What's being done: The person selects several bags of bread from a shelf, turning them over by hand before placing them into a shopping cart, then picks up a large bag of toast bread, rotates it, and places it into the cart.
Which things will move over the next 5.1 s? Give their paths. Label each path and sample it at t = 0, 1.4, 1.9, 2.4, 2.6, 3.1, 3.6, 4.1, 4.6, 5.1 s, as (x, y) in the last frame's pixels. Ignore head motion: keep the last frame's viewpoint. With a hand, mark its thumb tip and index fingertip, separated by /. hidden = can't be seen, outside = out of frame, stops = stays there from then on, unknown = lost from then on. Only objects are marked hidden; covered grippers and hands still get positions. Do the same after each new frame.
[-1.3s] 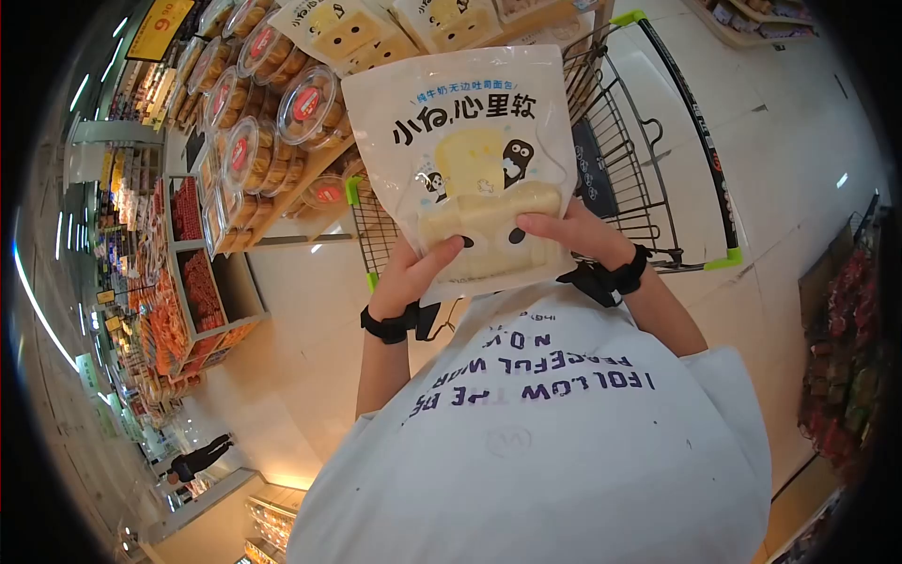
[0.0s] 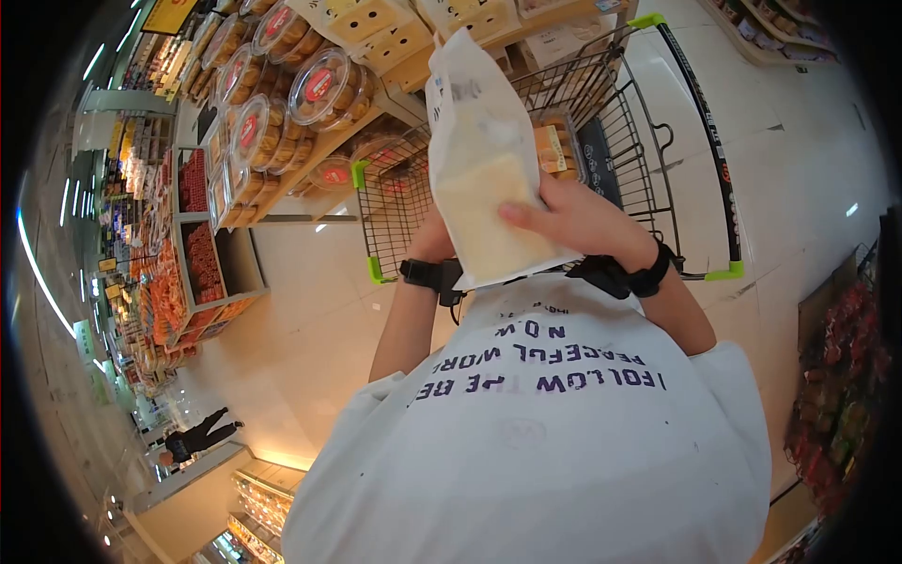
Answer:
white bag of toast bread: (486, 172) (533, 238) (546, 227) (547, 235) stops
white bag of toast bread: (472, 14) (472, 14) (472, 14) (472, 14) (472, 14) (472, 14) (470, 3) (448, 78) (391, 215) (359, 138)
left hand: (463, 182)/(486, 175) (495, 209)/(503, 212) (532, 217)/(539, 229) (554, 236)/(550, 247) (531, 241)/(529, 255) (387, 69)/(393, 62) outside (390, 30)/(386, 28) (302, 202)/(308, 197) (310, 201)/(325, 178)
right hand: (507, 206)/(509, 181) (544, 229)/(542, 226) (548, 227)/(550, 226) (561, 239)/(562, 238) (546, 242)/(548, 241) (497, 135)/(509, 140) (503, 25)/(519, 4) (477, 63)/(483, 36) (368, 173)/(370, 126) (261, 126)/(269, 129)

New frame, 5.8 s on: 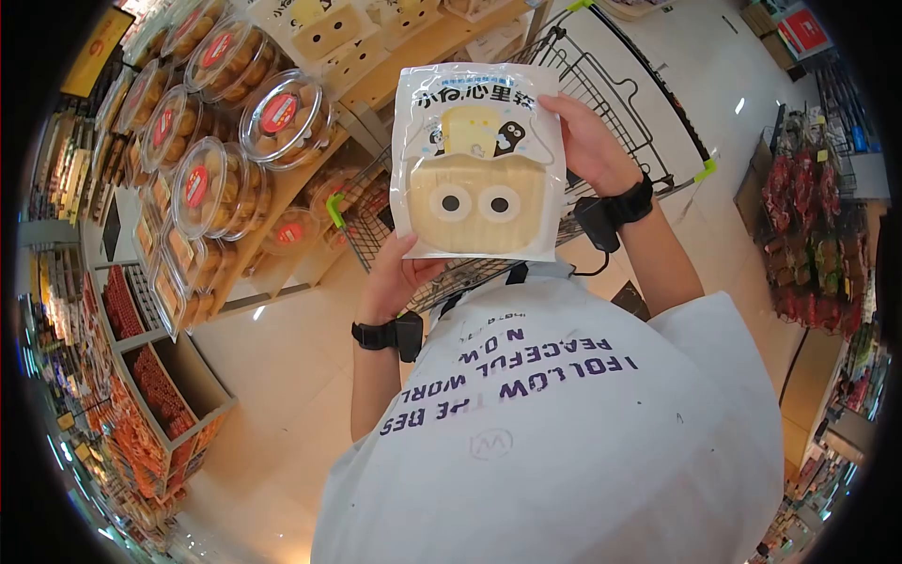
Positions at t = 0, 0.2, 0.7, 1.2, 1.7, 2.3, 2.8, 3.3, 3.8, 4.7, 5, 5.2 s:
white bag of toast bread: (479, 162) (486, 167) (475, 166) (472, 177) (523, 222) (453, 152) (472, 171) (471, 181) (464, 180) (443, 216) (432, 208) (447, 197)
left hand: (406, 233)/(427, 224) (424, 240)/(433, 221) (437, 256)/(428, 220) (395, 238)/(412, 211) (452, 227)/(471, 228) (387, 224)/(401, 217) (410, 227)/(426, 225) (415, 232)/(432, 244) (400, 227)/(416, 229) (411, 227)/(432, 227) (428, 229)/(449, 232) (427, 233)/(445, 238)
right hand: (543, 98)/(525, 97) (553, 105)/(537, 103) (564, 108)/(543, 99) (580, 108)/(565, 102) (629, 106)/(593, 121) (550, 158)/(531, 154) (558, 152)/(537, 130) (547, 141)/(534, 140) (536, 142)/(516, 128) (464, 147)/(460, 145) (420, 119)/(440, 113) (429, 98)/(444, 91)

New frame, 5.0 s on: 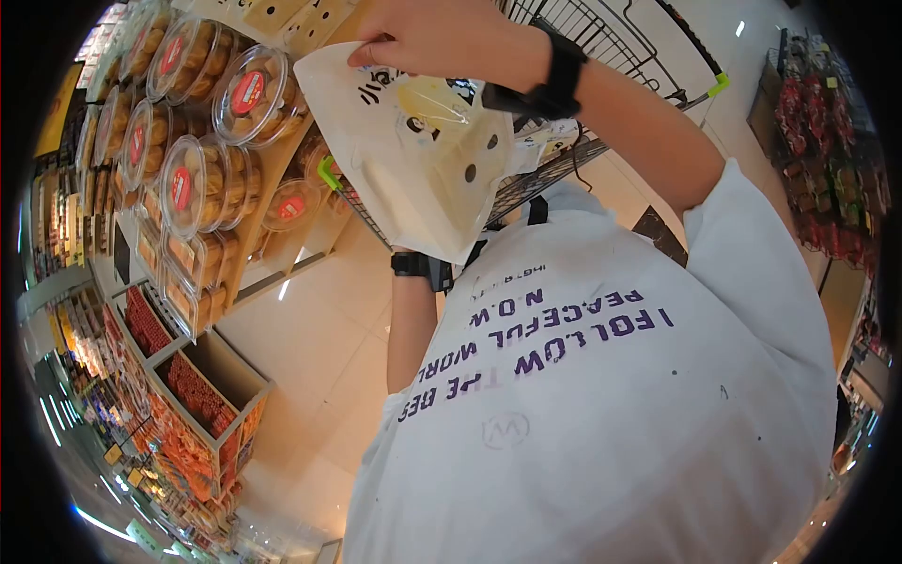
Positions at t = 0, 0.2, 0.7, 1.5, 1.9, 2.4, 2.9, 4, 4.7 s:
white bag of toast bread: (420, 148) (436, 134) (453, 122) (461, 165) (464, 190) (476, 174) stops
left hand: (422, 173)/(445, 172) (422, 177)/(442, 179) (430, 170)/(457, 165) (399, 200)/(413, 193) (435, 184)/(445, 191) (467, 187)/(467, 184) (445, 161)/(453, 158) (448, 25)/(468, 32) (242, 39)/(243, 38)
right hand: (371, 48)/(397, 39) (385, 29)/(403, 19) (431, 43)/(442, 38) (440, 138)/(448, 133) (466, 183)/(467, 181) (477, 177)/(481, 179) (480, 180)/(484, 182) outside outside

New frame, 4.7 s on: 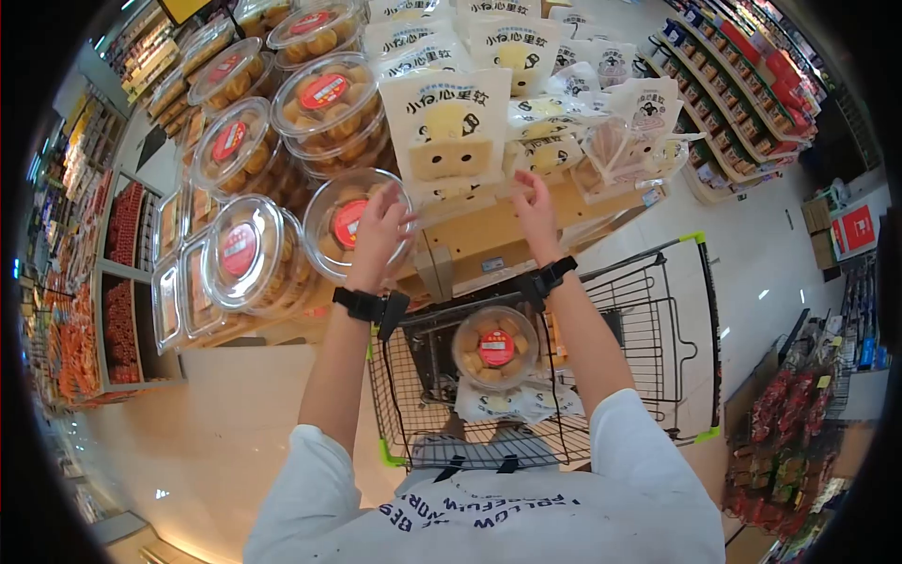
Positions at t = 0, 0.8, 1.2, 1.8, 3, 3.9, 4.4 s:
large white bag of toast bread: (450, 130) (464, 138) (597, 355) (671, 457) (692, 509) (666, 484) (697, 452)
left hand: (404, 202)/(402, 188) (417, 162)/(412, 174) (509, 328)/(494, 338) (598, 491)/(597, 474) (625, 551)/(614, 514) (591, 519)/(594, 486) (657, 511)/(652, 477)
right hand: (511, 190)/(514, 174) (527, 151)/(534, 153) (644, 406)/(622, 350) (698, 458)/(674, 436) (704, 520)/(689, 487) (699, 483)/(692, 440) (674, 462)/(663, 433)

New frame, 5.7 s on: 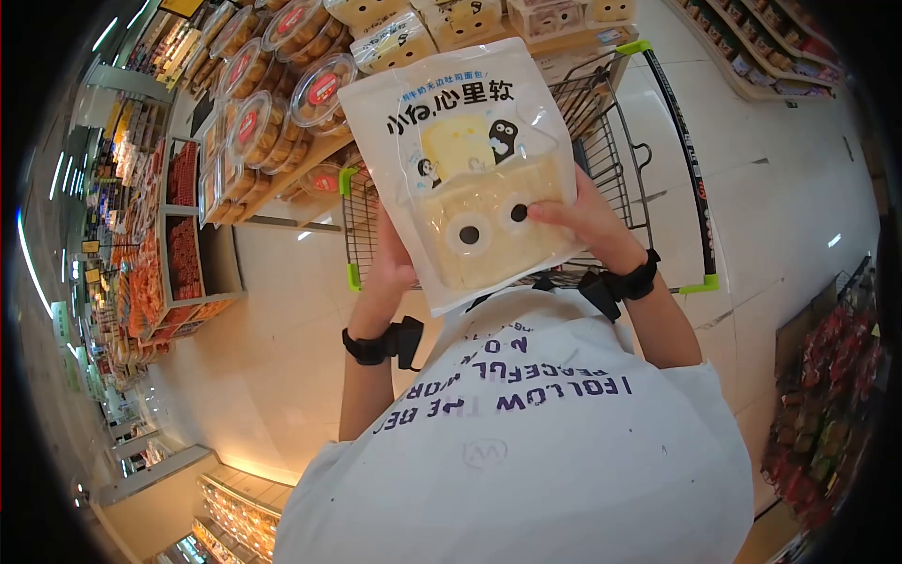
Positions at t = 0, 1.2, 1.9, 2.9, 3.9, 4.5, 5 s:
large white bag of toast bread: (468, 172) (470, 193) (431, 207) (352, 206) (346, 202) (330, 200) (324, 214)
left hand: (432, 237)/(403, 189) (433, 254)/(428, 222) (372, 237)/(396, 234) (311, 210)/(331, 199) (286, 194)/(304, 179) (242, 176)/(270, 138) (279, 162)/(316, 133)
right hand: (531, 213)/(527, 159) (534, 240)/(521, 199) (503, 196)/(482, 191) (419, 189)/(410, 190) (406, 218)/(393, 225) (362, 233)/(367, 226) (321, 253)/(326, 271)

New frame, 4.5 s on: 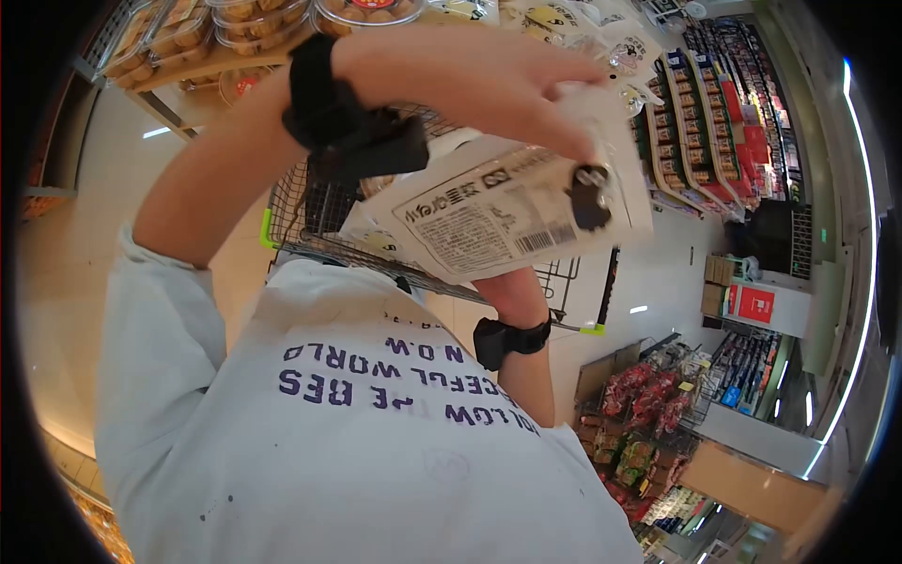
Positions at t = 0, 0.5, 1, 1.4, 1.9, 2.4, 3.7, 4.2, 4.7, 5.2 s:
large white bag of toast bread: (514, 190) (501, 196) (499, 191) (486, 184) (477, 174) (357, 169) (316, 234) (316, 246) stops
left hand: (585, 135)/(576, 102) (573, 141)/(578, 133) (515, 148)/(514, 144) (485, 147)/(488, 141) (424, 131)/(438, 137) (261, 131)/(280, 134) (308, 244)/(300, 237) (253, 194)/(258, 193) (276, 258)/(270, 251) (323, 312)/(318, 299)
right hand: (497, 235)/(470, 218) (465, 242)/(417, 255) (462, 233)/(427, 244) (468, 233)/(447, 236) (529, 222)/(522, 208) (400, 149)/(394, 146) (379, 268)/(378, 266) (443, 302)/(441, 292) (464, 333)/(459, 320) (534, 348)/(538, 337)

